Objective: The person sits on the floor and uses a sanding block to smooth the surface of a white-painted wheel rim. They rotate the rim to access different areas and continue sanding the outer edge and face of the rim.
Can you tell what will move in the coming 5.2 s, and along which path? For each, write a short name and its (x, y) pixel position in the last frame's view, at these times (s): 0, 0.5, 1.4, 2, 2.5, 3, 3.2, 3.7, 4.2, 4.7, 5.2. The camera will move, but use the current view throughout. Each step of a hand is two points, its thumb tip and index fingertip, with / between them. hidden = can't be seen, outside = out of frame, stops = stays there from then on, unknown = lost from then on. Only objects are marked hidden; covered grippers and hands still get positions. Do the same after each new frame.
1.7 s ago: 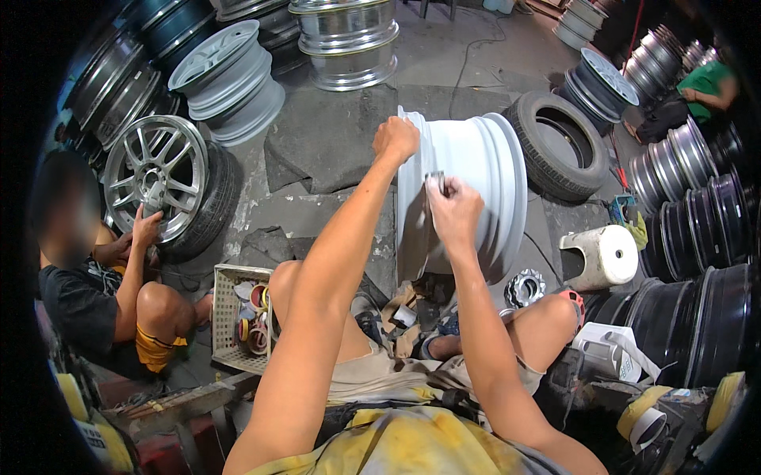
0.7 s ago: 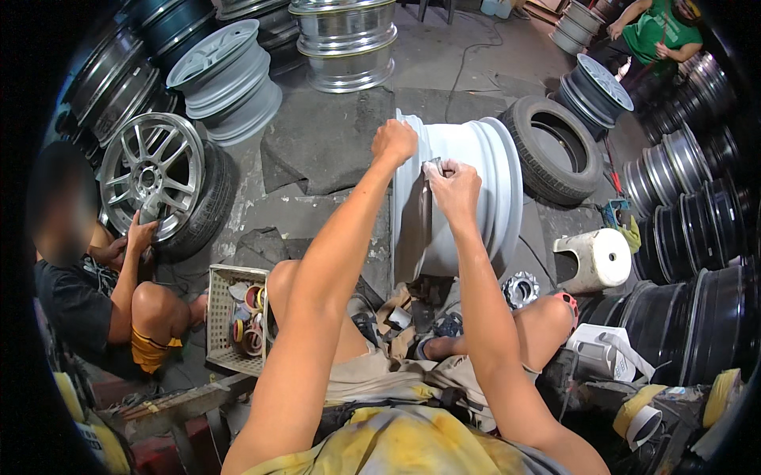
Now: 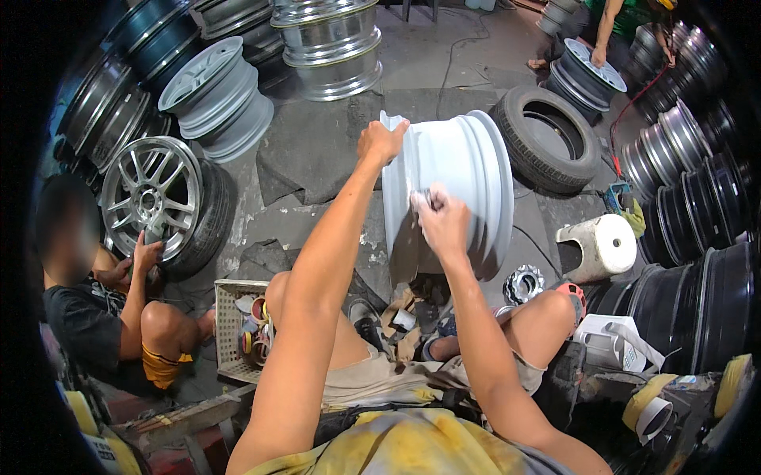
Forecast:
small folded gray sandpaper: (421, 198) (424, 197) (424, 205) (422, 233) (419, 217) (415, 209) (415, 204) (416, 197) (415, 221) (395, 305) (399, 315)
left hand: (407, 124)/(381, 135) (407, 125)/(381, 136) (407, 127)/(383, 138) (405, 129)/(379, 139) (405, 127)/(379, 137) (405, 131)/(379, 142) (406, 133)/(380, 142) (407, 135)/(382, 145) (405, 131)/(379, 141) (410, 210)/(379, 190) (401, 134)/(380, 140)
right hand: (417, 199)/(428, 217) (418, 200)/(429, 211) (420, 207)/(431, 224) (416, 223)/(424, 236) (412, 217)/(421, 226) (408, 204)/(419, 216) (407, 194)/(417, 204) (410, 194)/(420, 207) (407, 217)/(419, 231) (389, 308)/(402, 306) (405, 327)/(413, 326)

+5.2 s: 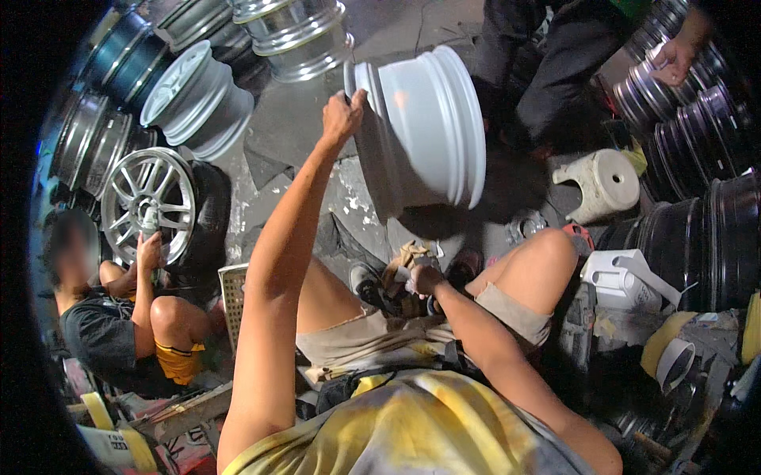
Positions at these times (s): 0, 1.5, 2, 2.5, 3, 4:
small folded gray sandpaper: (404, 274) (439, 252) hidden hidden hidden hidden
dark flat sanding block: hidden hidden (431, 242) (419, 285) (409, 265) (413, 138)
left hand: (372, 89)/(355, 100) (372, 116)/(365, 132) (376, 121)/(368, 137) (372, 123)/(364, 141) (373, 125)/(365, 142) (377, 110)/(374, 118)
right hand: (412, 285)/(420, 284) (434, 252)/(437, 246) (437, 254)/(438, 251) (418, 284)/(422, 281) (421, 245)/(417, 249) (407, 146)/(406, 133)

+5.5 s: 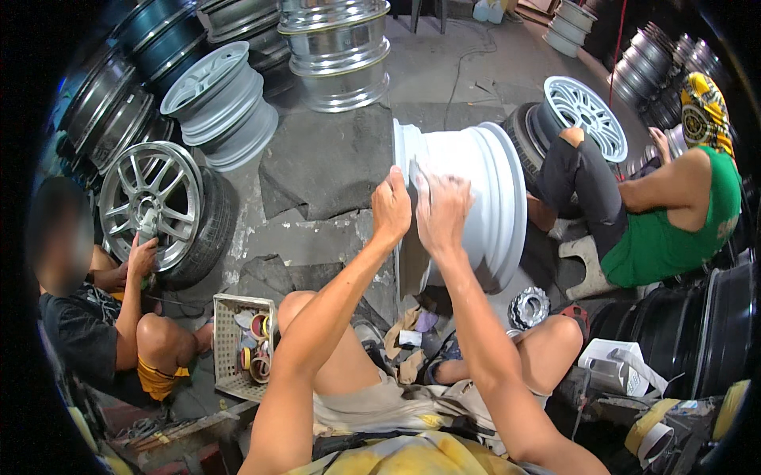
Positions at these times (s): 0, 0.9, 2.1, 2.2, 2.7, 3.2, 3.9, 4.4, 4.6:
dark flat sanding block: (419, 173) (411, 190) (429, 334) (429, 332) (429, 321) (430, 303) (471, 275) (481, 279) (481, 276)
left hand: (395, 165)/(403, 186) (393, 168)/(404, 188) (408, 168)/(401, 182) (408, 173)/(401, 183) (405, 178)/(402, 188) (395, 143)/(392, 140) (419, 313)/(418, 271) (423, 287)/(416, 244) (422, 273)/(413, 238)
right hand: (422, 189)/(424, 170) (419, 205)/(416, 185) (430, 330)/(433, 324) (427, 331)/(432, 319) (414, 341)/(411, 328) (429, 314)/(427, 297) (472, 282)/(478, 282) (495, 274)/(476, 277) (490, 276)/(474, 275)

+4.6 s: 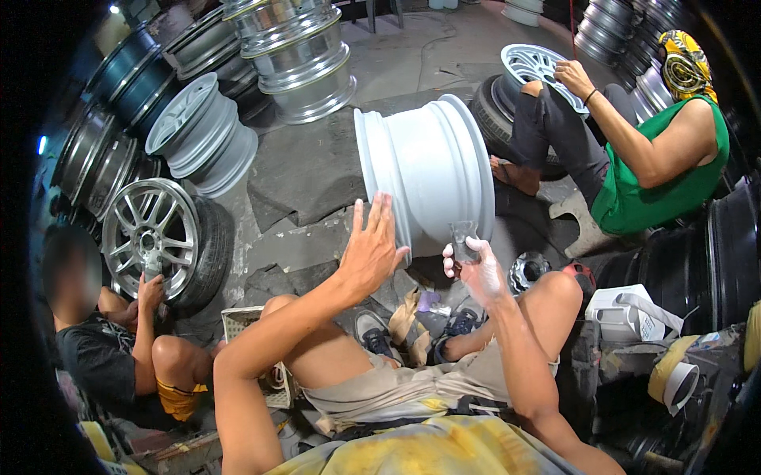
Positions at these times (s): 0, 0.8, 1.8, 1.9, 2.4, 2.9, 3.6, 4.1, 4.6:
dark flat sanding block: (463, 240) (393, 199) (391, 183) (396, 214) hidden hidden (399, 182) (396, 136) (395, 138)
left hand: (404, 247)/(391, 215) (367, 122)/(368, 137) (369, 124)/(378, 140) (361, 125)/(371, 139) (367, 130)/(379, 144) (368, 136)/(376, 149) (363, 140)/(373, 155) (365, 147)/(374, 160) (367, 145)/(376, 159)
right hand: (472, 238)/(456, 240) (402, 215)/(392, 194) (400, 204)/(393, 180) (399, 221)/(391, 198) (396, 181)/(390, 162) (390, 163)/(389, 156) (403, 182)/(401, 172) (395, 139)/(393, 137) (393, 142)/(392, 136)

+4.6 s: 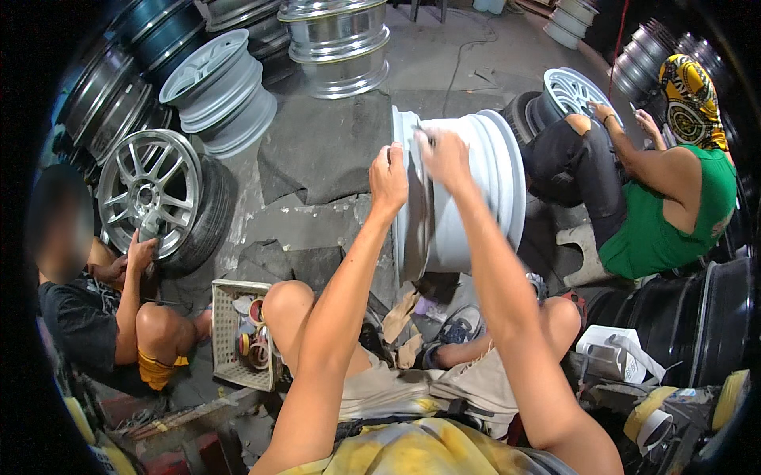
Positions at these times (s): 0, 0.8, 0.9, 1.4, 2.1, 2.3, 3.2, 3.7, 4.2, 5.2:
white-painted wheel rim: (458, 194) (448, 192) (445, 190) (447, 191) (450, 200) (444, 196) (448, 194) (442, 187) (438, 184) (447, 192)
dark flat sanding block: (423, 139) (420, 150) (416, 166) (417, 191) (419, 148) (410, 141) (451, 171) (459, 225) (425, 257) hidden
left hand: (395, 141)/(399, 157) (388, 137)/(394, 154) (384, 136)/(390, 152) (382, 138)/(387, 155) (388, 160)/(393, 172) (381, 149)/(387, 164) (385, 144)/(393, 159) (417, 173)/(391, 155) (411, 140)/(369, 122) (421, 204)/(417, 172)
right hand: (421, 143)/(420, 136) (421, 161)/(423, 152) (417, 172)/(419, 160) (415, 194)/(417, 177) (417, 149)/(419, 150) (411, 158)/(412, 149) (451, 183)/(456, 172) (452, 233)/(455, 222) (413, 269)/(419, 256) (429, 310)/(434, 304)

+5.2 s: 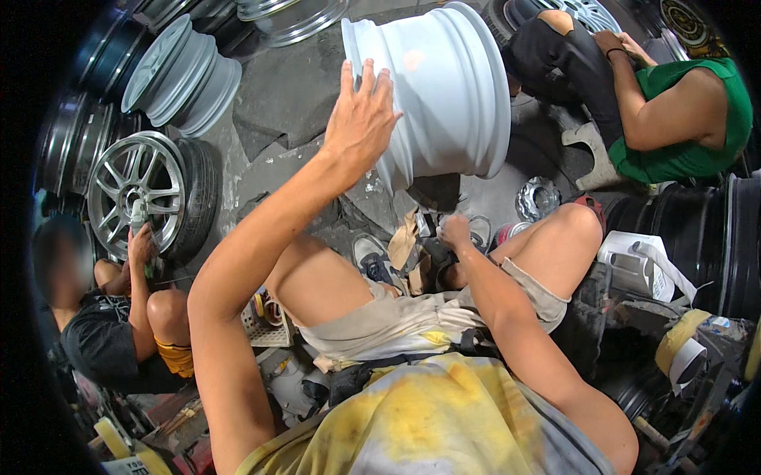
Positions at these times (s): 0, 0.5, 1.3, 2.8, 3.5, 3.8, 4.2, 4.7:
purple sandpaper piece: (442, 226) (426, 220) (423, 214) (390, 63) (409, 72) (416, 83) (432, 51) (447, 21)
left hand: (396, 111)/(385, 79) (422, 181)/(398, 176) (414, 208)/(404, 202) (355, 75)/(368, 87) (357, 58)/(368, 70) (353, 56)/(363, 72) (355, 42)/(364, 63) (359, 50)/(367, 74)
right hand: (439, 229)/(443, 223) (427, 225)/(429, 223) (419, 212)/(422, 209) (382, 62)/(385, 58) (427, 91)/(404, 74) (429, 108)/(405, 91) (448, 72)/(428, 52) (469, 39)/(444, 28)

